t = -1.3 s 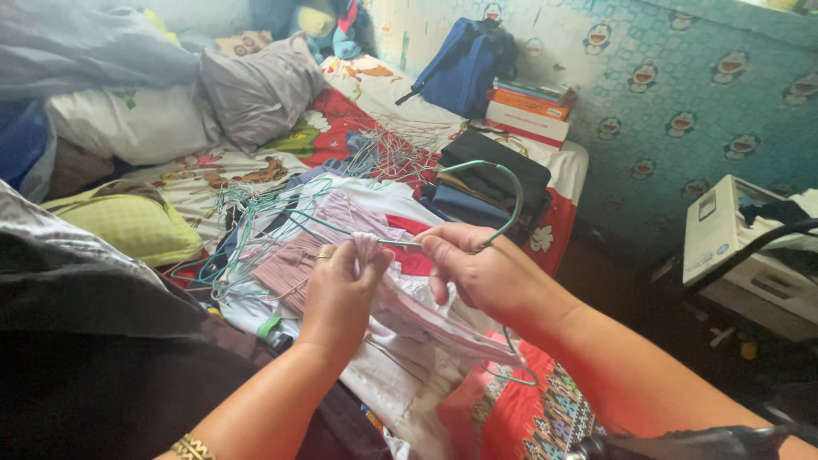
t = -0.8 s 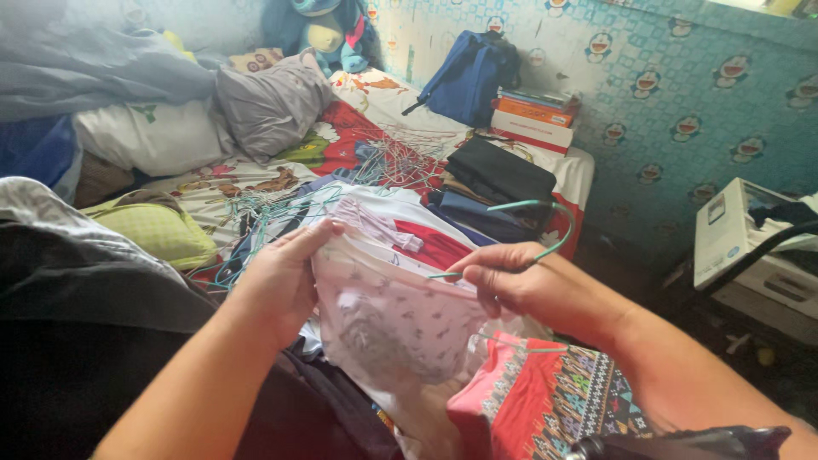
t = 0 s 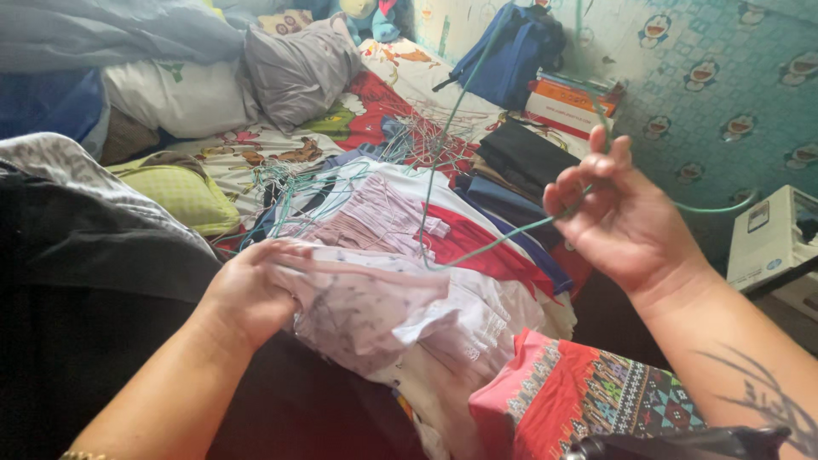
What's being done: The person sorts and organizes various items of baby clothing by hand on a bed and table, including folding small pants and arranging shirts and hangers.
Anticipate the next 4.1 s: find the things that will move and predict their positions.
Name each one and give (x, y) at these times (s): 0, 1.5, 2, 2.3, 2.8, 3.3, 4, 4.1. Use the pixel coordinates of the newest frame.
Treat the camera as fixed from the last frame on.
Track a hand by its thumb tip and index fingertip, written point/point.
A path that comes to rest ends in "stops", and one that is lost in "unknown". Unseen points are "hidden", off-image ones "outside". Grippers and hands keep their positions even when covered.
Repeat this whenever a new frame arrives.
white patterned baby garment: (358, 307) (366, 339) (363, 357) (371, 356) hidden hidden hidden hidden
pink wire hanger: hidden (374, 226) (383, 202) (427, 187) (538, 234) (546, 311) (502, 342) (487, 319)
dusty pink baby pants: (345, 235) (345, 235) (369, 256) (392, 253) (497, 362) (441, 317) (438, 297) (426, 256)
light pink striped baby pants: (390, 211) (390, 211) (415, 210) (481, 218) (560, 244) (585, 325) (551, 337) (550, 323)
left hand: (279, 240)/(297, 243) (335, 303)/(349, 304) (309, 297)/(325, 296) (310, 298)/(327, 300) (430, 317)/(457, 343) (493, 282)/(497, 293) (529, 220)/(524, 234) (528, 206)/(524, 223)
right hand: (623, 142)/(602, 132) (416, 207)/(415, 211) (427, 158)/(406, 138) (496, 134)/(489, 148) outside/(749, 46) (726, 175)/(676, 191) (579, 256)/(556, 277) (588, 242)/(566, 263)

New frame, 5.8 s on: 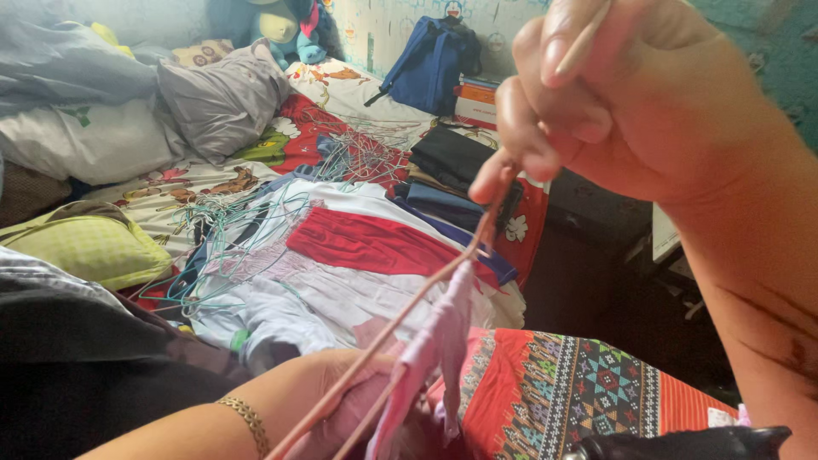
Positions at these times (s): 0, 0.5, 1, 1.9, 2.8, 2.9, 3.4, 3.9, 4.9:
white patterned baby garment: hidden (284, 333) (208, 303) (258, 333) outside outside hidden hidden hidden
pink wire hanger: (422, 300) (432, 322) (454, 255) hidden hidden hidden hidden hidden hidden
dusty pink baby pants: (351, 409) (312, 242) (83, 284) (347, 212) (499, 326) (518, 346) (511, 330) stops
light pink striped baby pants: (435, 339) (382, 243) (114, 223) (337, 288) (582, 348) (553, 395) (526, 392) (564, 382) (564, 382)
teal wire hanger: hidden hidden hidden hidden hidden hidden hidden (271, 233) (252, 230)
left hand: (404, 340)/(402, 355) (338, 180)/(365, 188) (191, 188)/(210, 193) (344, 230)/(329, 242) (552, 260)/(541, 273) (525, 277)/(518, 287) (507, 406)/(519, 393) (260, 260)/(264, 255) (211, 257)/(219, 249)
right hand: (617, 31)/(573, 92) (407, 269)/(403, 285) (509, 161)/(502, 187) (389, 273)/(354, 220) (593, 390)/(583, 373) (564, 423)/(587, 392) (549, 413)/(573, 356) (381, 329)/(372, 299) (334, 229)/(354, 207)

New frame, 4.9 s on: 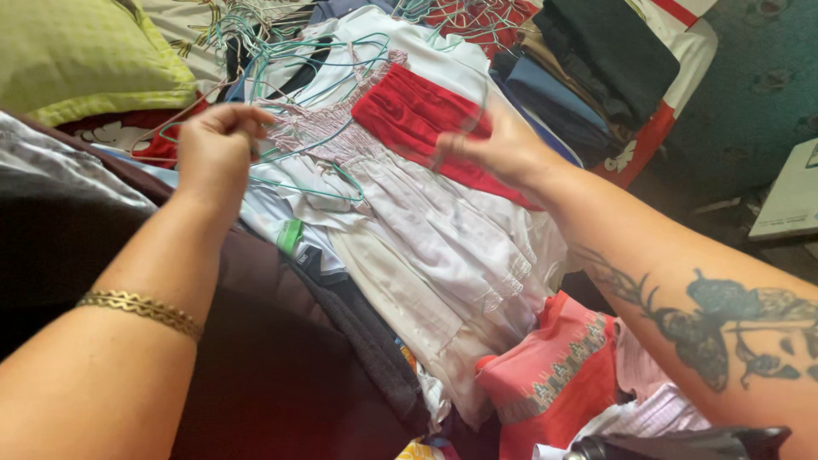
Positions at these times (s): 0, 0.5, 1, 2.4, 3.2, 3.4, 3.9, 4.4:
red baby pants: (422, 125) (422, 125) (461, 118) hidden outside hidden hidden outside
blue wire hanger: (467, 128) (379, 109) hidden (642, 180) outside outside outside hidden
left hand: (251, 126)/(264, 116) (228, 149)/(238, 142) (384, 99)/(371, 108) (550, 204)/(579, 185) outside/(653, 261) outside unknown
right hand: (440, 145)/(473, 112) (464, 233)/(450, 244) unknown

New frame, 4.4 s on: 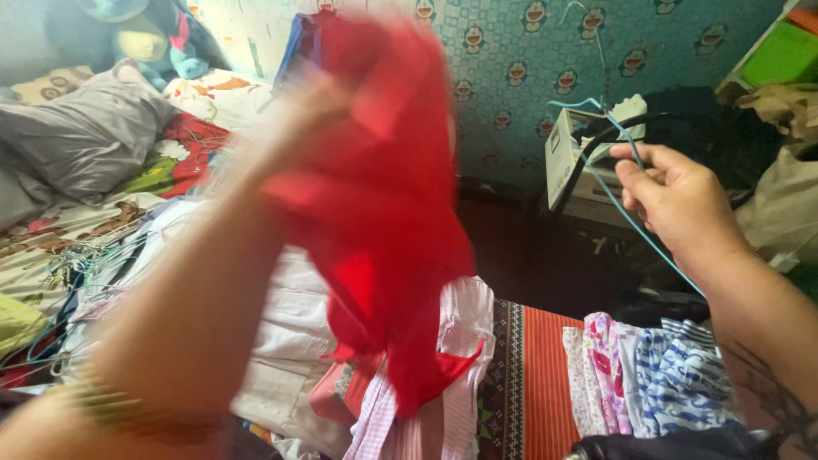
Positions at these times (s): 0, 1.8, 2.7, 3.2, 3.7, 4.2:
red baby pants: (383, 217) (436, 315) stops
pale pink smocked baby dress: (288, 300) (288, 300) (283, 280) (286, 276) (258, 275) (292, 383)
teal wire hanger: hidden (154, 257) (183, 203) (220, 184) (255, 194) (303, 207)
left hand: (437, 117)/(403, 96) (110, 302)/(109, 317) (139, 259)/(136, 246) (189, 243)/(144, 253) (76, 251)/(91, 248) (185, 407)/(200, 421)

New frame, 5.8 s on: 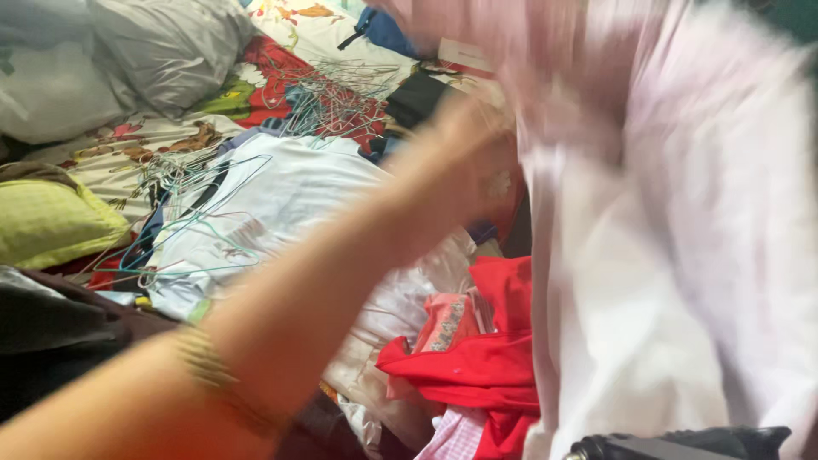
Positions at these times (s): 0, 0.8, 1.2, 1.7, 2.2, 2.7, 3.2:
pale pink smocked baby dress: (652, 230) (569, 319) (539, 329) stops
teal wire hanger: (211, 249) (211, 249) (211, 249) (262, 266) (319, 297) (328, 320) (371, 345)
small white baby pants: (243, 236) (243, 236) (259, 253) (288, 268) (320, 280) (298, 278) (295, 271)
pink wire hanger: hidden hidden (169, 262) (194, 257) (240, 265) (219, 253) (250, 227)
left hand: (483, 215)/(511, 181) (316, 276)/(315, 262) (211, 264)/(211, 281) (330, 301)/(328, 293) (327, 330)/(321, 314) (239, 249)/(239, 252) (253, 204)/(271, 207)
right hand: (577, 196)/(561, 191) (506, 367)/(515, 308) (410, 237)/(412, 233) (330, 237)/(340, 248) (394, 260)/(368, 264) (411, 263)/(376, 269) (429, 288)/(398, 304)

